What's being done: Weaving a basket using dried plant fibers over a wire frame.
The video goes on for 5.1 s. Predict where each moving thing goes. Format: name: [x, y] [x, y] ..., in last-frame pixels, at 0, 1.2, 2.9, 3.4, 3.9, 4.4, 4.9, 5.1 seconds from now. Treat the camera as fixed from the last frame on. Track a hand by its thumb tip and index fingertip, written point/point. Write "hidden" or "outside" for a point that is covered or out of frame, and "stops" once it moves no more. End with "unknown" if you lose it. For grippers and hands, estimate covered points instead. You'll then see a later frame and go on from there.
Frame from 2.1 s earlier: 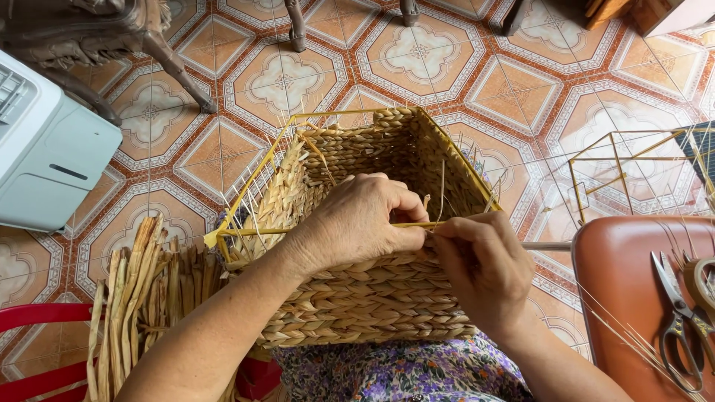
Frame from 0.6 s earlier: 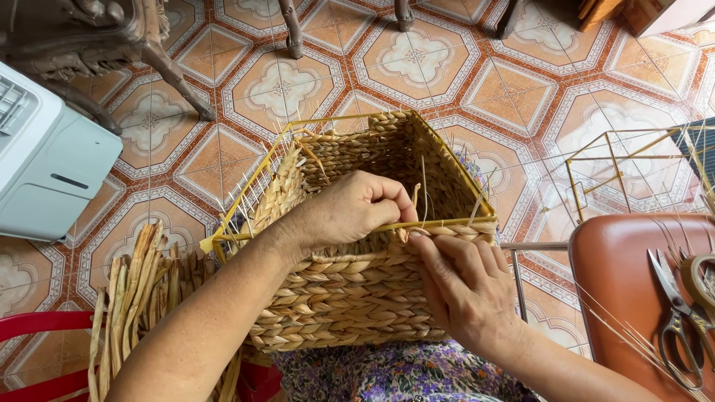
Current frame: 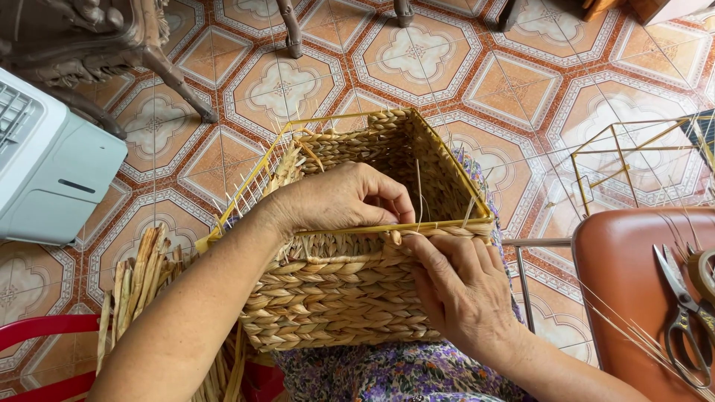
woven basket on yellow wire frame: [357, 232] [358, 226] [341, 232] [335, 232] stops
large metal scissors: [686, 301] [686, 301] outside [489, 210] [494, 210] [459, 212] [481, 190] [482, 274]
left hand: [398, 230]/[407, 228] [420, 188]/[430, 192] [318, 285]/[315, 276] [321, 286]/[317, 277] [323, 288]/[320, 278] [324, 288]/[321, 278] [309, 285]/[303, 277] [329, 249]/[319, 230]
right hand: [420, 271]/[413, 231] [496, 248]/[491, 230] [662, 309]/[701, 232] [512, 268]/[489, 198] [532, 256]/[504, 198] [492, 273]/[456, 193] [509, 248]/[491, 191] [485, 294]/[484, 223]

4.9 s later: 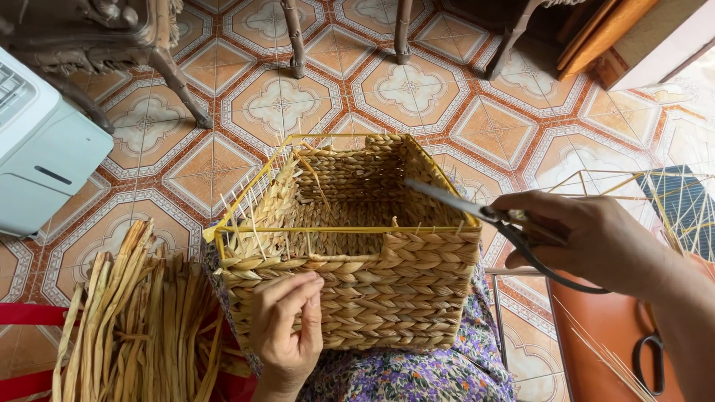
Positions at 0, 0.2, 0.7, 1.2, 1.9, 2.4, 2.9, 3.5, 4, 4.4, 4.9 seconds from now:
woven basket on yellow wire frame: [346, 243] [351, 240] [358, 241] [354, 245] [323, 225] [368, 228] [375, 216] [365, 204] [358, 201] [362, 203] [362, 205]
large metal scissors: [492, 214] [502, 285] [455, 311] [443, 294] [558, 164] [510, 213] [496, 201] [375, 205] [333, 198] [350, 193] [379, 207]
left hand: [320, 289]/[316, 281] [349, 254]/[342, 234] [435, 243]/[429, 230] [436, 236]/[417, 246] [121, 201]/[154, 211] [207, 157]/[227, 182] [202, 198]/[218, 190] [282, 201]/[270, 197] [284, 191]/[274, 192] [247, 188]/[244, 190] [315, 204]/[305, 201]
right hand: [511, 271]/[496, 217] [494, 309]/[500, 242] [465, 335]/[449, 286] [464, 322]/[440, 269] [532, 185]/[549, 165] [498, 228]/[510, 211] [487, 225]/[499, 214] [409, 238]/[403, 193] [377, 238]/[350, 195] [386, 230]/[368, 198] [411, 244]/[396, 203]

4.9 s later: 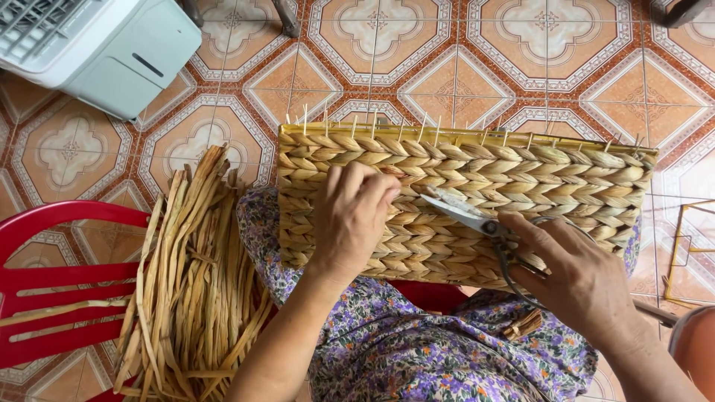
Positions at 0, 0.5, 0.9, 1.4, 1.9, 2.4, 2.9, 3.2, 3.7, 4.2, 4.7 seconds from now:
woven basket on yellow wire frame: [460, 207] [467, 214] [468, 207] [453, 214] [440, 195] [431, 186] [430, 186] [434, 185] [421, 189] [415, 188] [411, 194]
large metal scissors: [492, 228] [442, 214] [514, 238] [569, 179] [474, 126] [470, 120] [457, 119] [449, 99] [367, 106] [371, 111] [357, 108]
left hand: [400, 190]/[390, 185] [392, 188]/[385, 189] [383, 188]/[378, 176] [403, 238]/[372, 180] [399, 229]/[376, 175] stops
right hand: [506, 267]/[506, 214] [468, 254]/[455, 200] [528, 282]/[526, 222] [578, 236]/[575, 166] [492, 165]/[478, 121] [492, 164]/[471, 116] [471, 155]/[453, 116] [477, 145]/[453, 106] [381, 149]/[364, 105] [385, 144]/[369, 107] [379, 138]/[365, 110]

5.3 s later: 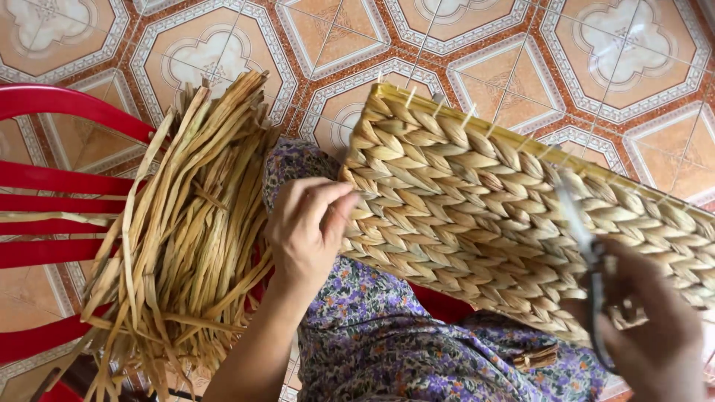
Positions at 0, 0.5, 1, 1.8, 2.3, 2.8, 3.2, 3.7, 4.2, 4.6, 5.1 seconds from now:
woven basket on yellow wire frame: [514, 218] [514, 235] [520, 240] [570, 257] [563, 249] [552, 248] [544, 251] [536, 246] [534, 246] [530, 246] [528, 243]
large metal scissors: [592, 255] [451, 325] [425, 331] [542, 373] outside hidden hidden hidden hidden hidden hidden
left hand: [362, 201]/[342, 183] [342, 256]/[329, 244] [348, 256]/[337, 249] [512, 296]/[522, 274] [468, 235]/[466, 208] [434, 107]/[441, 95] [428, 125]/[422, 115] [428, 129]/[418, 109] [443, 133]/[422, 108] [535, 151]/[529, 125] [548, 178]/[529, 169]
right hand: [568, 300]/[603, 247] [458, 380]/[457, 313] [426, 370]/[417, 320] outside/[554, 357] outside unknown

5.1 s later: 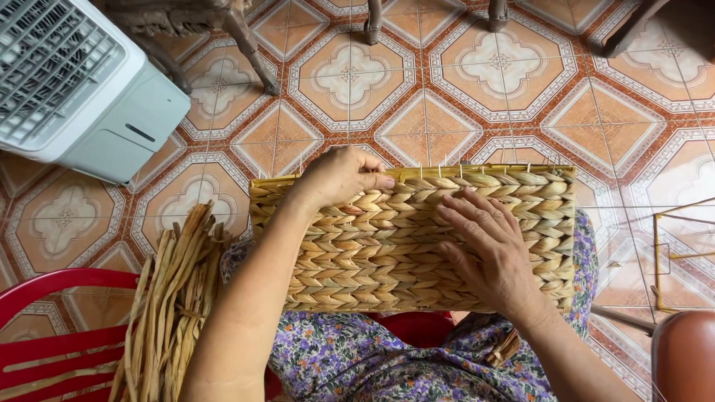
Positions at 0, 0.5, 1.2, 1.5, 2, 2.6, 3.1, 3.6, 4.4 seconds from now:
woven basket on yellow wire frame: [416, 238] [415, 240] [407, 236] [398, 237] [402, 233] [415, 246] [410, 252] [411, 242] [409, 231]
left hand: [392, 186]/[383, 185] [382, 184]/[370, 187] [411, 186]/[419, 162] [426, 183]/[406, 192] [429, 185]/[419, 178] [326, 189]/[314, 169] [318, 219]/[315, 200] [342, 207]/[341, 181] [368, 292]/[341, 230]
right hand: [440, 245]/[441, 206] [447, 243]/[447, 203] [423, 243]/[439, 180] [470, 239]/[475, 191] [495, 219]/[510, 178] [514, 183]/[509, 169] [370, 222]/[378, 208] [360, 210]/[375, 199] [314, 148]/[337, 169]

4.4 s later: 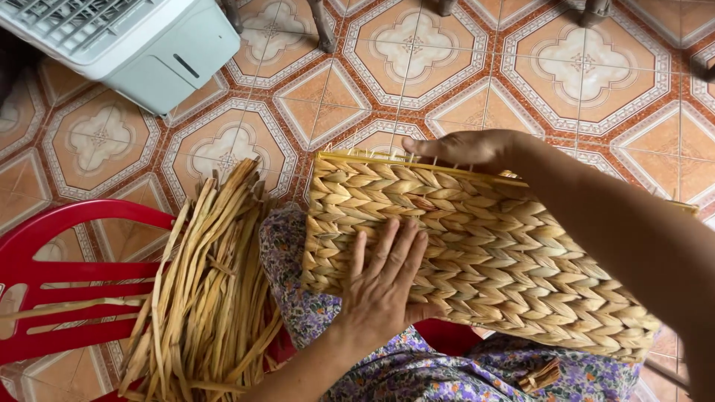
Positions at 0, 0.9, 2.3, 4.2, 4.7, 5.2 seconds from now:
woven basket on yellow wire frame: [486, 251] [486, 263] [492, 260] [487, 273] [472, 267] [481, 269]
left hand: [438, 313]/[417, 237] [336, 210]/[313, 164] [584, 326]/[590, 253] [323, 184]/[322, 187] [382, 203]/[375, 182] [390, 211]/[382, 201]
right hand: [409, 141]/[412, 163] [407, 189]/[393, 188] [670, 165]/[605, 205] unknown

